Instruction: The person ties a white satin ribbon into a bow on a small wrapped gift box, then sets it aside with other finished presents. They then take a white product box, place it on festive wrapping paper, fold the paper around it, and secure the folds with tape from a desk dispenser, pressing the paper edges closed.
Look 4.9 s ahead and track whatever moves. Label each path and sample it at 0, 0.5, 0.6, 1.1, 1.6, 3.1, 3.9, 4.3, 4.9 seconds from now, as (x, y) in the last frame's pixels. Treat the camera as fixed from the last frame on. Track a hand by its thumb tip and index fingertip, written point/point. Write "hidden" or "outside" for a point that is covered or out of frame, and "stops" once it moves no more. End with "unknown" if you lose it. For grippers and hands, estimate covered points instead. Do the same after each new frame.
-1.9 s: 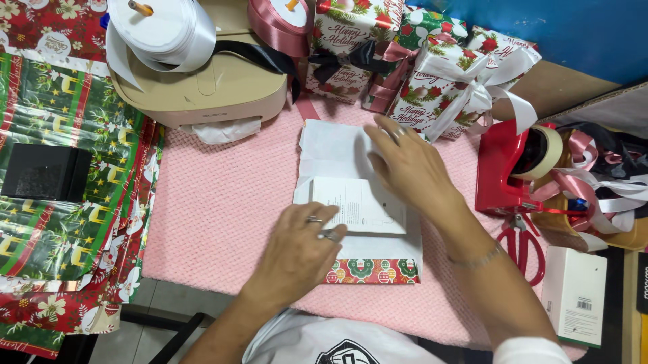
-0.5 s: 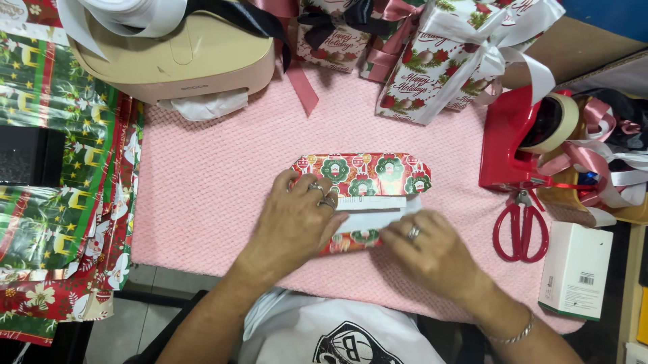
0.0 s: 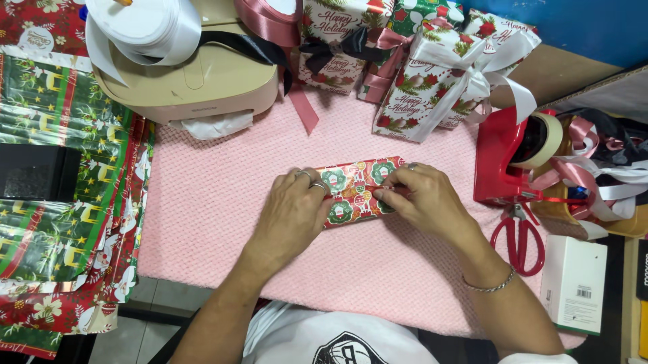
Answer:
red and green festive wrapping paper: (356, 192) (353, 199) (353, 198) (347, 197) (341, 195) (356, 217) (354, 221) (354, 220) (357, 213)
flat white product box: hidden hidden hidden hidden hidden (354, 215) (354, 216) (355, 214) (366, 207)
left hand: (332, 205)/(324, 193) (324, 197)/(317, 194) (324, 197)/(316, 194) (321, 192)/(306, 177) (285, 182)/(276, 167) (306, 206)/(329, 189) (299, 209)/(332, 188) (297, 212)/(332, 186) (345, 221)/(353, 189)
right hand: (378, 194)/(391, 189) (382, 198)/(395, 197) (383, 197)/(396, 198) (380, 190)/(396, 193) (378, 189)/(394, 192) (393, 241)/(401, 233) (393, 232)/(401, 216) (394, 229)/(400, 213) (405, 222)/(410, 212)

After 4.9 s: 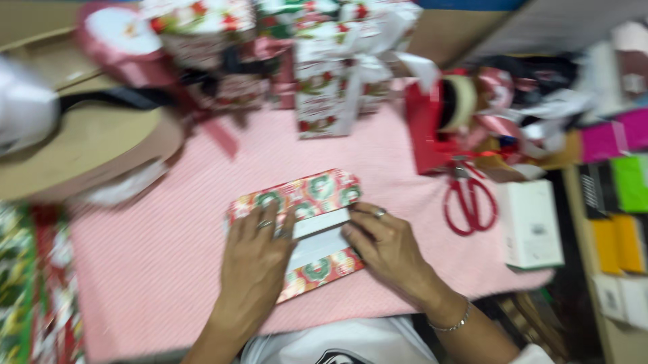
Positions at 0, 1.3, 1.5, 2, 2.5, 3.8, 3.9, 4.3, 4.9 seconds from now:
flat white product box: (309, 224) (310, 227) (310, 228) (308, 228) (311, 225) (295, 234) (296, 235) (298, 233) (311, 226)
piece of clear tape: hidden (458, 154) (456, 158) (451, 164) (443, 176) (299, 218) (304, 220) hidden hidden
left hand: (293, 245)/(290, 210) (297, 243)/(291, 213) (296, 243)/(290, 213) (294, 244)/(290, 212) (297, 242)/(294, 209) (294, 244)/(283, 224) (295, 244)/(283, 224) (294, 245)/(284, 222) (297, 247)/(298, 232)
right hand: (352, 227)/(355, 215) (464, 159)/(475, 153) (463, 162)/(472, 159) (463, 167)/(456, 170) (451, 174)/(447, 179) (303, 222)/(318, 219) (306, 220)/(325, 217) (313, 224)/(332, 227) (319, 284)/(311, 271)

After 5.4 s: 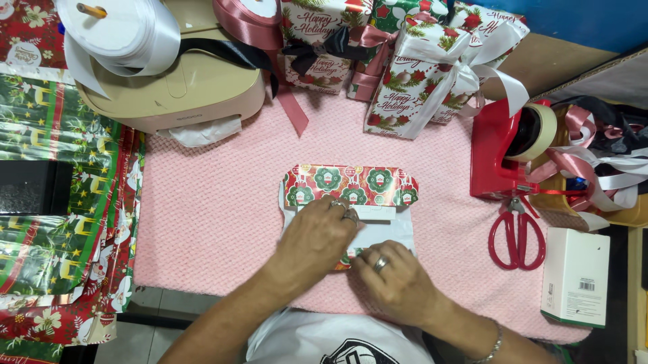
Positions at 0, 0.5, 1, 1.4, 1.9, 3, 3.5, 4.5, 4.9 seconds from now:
red and green festive wrapping paper: (348, 212) (349, 193) (357, 194) (356, 189) (355, 189) (354, 189) (346, 186) (354, 187) (353, 185)
left hand: (354, 235)/(348, 225) (341, 216)/(340, 210) (338, 203)/(328, 200) (335, 189)/(323, 188) (333, 181)/(315, 178) (325, 197)/(325, 181) (365, 225)/(355, 193) (369, 221)/(363, 193) (370, 222)/(363, 190)
right hand: (364, 273)/(359, 256) (376, 220)/(377, 208) (389, 194)/(397, 196) (387, 186)/(394, 185) (388, 182)/(399, 186) (383, 182)/(396, 187) (392, 178)/(409, 187) (528, 170)/(527, 172) (535, 180)/(544, 174)

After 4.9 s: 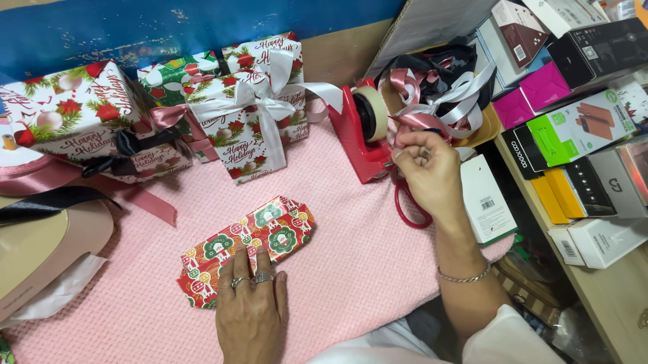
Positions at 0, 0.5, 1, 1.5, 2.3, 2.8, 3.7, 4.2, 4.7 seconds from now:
red and green festive wrapping paper: (247, 250) (247, 250) (246, 252) (247, 251) (237, 255) (240, 253) (246, 249) (228, 257) (181, 223)
piece of clear tape: (392, 149) (397, 161) (393, 169) (388, 186) (240, 241) (239, 237) (238, 235) hidden hidden
left hand: (281, 273)/(259, 248) (282, 274)/(260, 250) (282, 276)/(259, 250) (284, 277)/(261, 249) (271, 275)/(251, 252) (271, 277)/(255, 259) (275, 281)/(253, 253) (269, 315)/(244, 295) (201, 243)/(175, 221)
right hand: (396, 153)/(400, 144) (403, 164)/(406, 166) (399, 169)/(395, 174) (387, 182)/(386, 186) (239, 240)/(251, 238) (243, 241)/(256, 234) (235, 234)/(266, 222) (246, 270)/(215, 218) (217, 262)/(210, 175)

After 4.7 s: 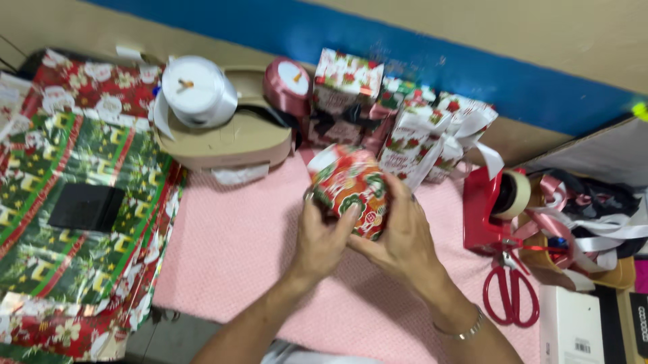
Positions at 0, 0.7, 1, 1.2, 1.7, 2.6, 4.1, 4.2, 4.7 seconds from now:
red and green festive wrapping paper: (350, 190) (435, 198) (443, 216) (442, 220) (432, 219) (422, 225) (387, 172) stops
left hand: (355, 210)/(344, 187) (415, 220)/(405, 184) (413, 227)/(419, 196) (415, 229)/(421, 206) (410, 247)/(410, 205) (388, 208)/(391, 201) (350, 125)/(337, 102) (355, 127)/(337, 101) (364, 131)/(334, 97)
right hand: (353, 230)/(392, 171) (442, 225)/(484, 200) (442, 242)/(463, 223) (443, 247)/(465, 227) (429, 238)/(459, 216) (437, 248)/(473, 230) (417, 239)/(440, 178) (418, 237)/(442, 177) (403, 249)/(441, 173)

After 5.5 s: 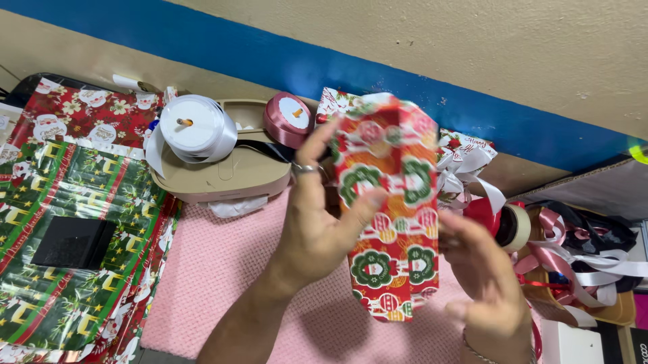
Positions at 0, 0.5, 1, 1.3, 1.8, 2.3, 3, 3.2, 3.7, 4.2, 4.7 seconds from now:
red and green festive wrapping paper: (388, 207) (428, 208) (452, 259) (450, 278) (426, 276) (419, 279) (415, 270) (415, 271) (412, 283) (418, 248) (313, 259)
left hand: (382, 195)/(341, 128) (404, 238)/(387, 203) (411, 275)/(436, 254) (398, 284)/(398, 252) (387, 268)/(403, 257) (410, 275)/(418, 263) (388, 283)/(406, 238) (389, 283)/(407, 245) (390, 290)/(405, 258) (397, 267)/(407, 222) (329, 309)/(332, 300)
right hand: (434, 293)/(444, 206) (427, 251)/(452, 195) (443, 282)/(503, 247) (455, 304)/(500, 276) (424, 300)/(465, 275) (414, 287)/(428, 262) (442, 296)/(461, 267) (460, 275)/(456, 254) (441, 275)/(449, 259) (459, 271)/(470, 237) (399, 280)/(396, 270)

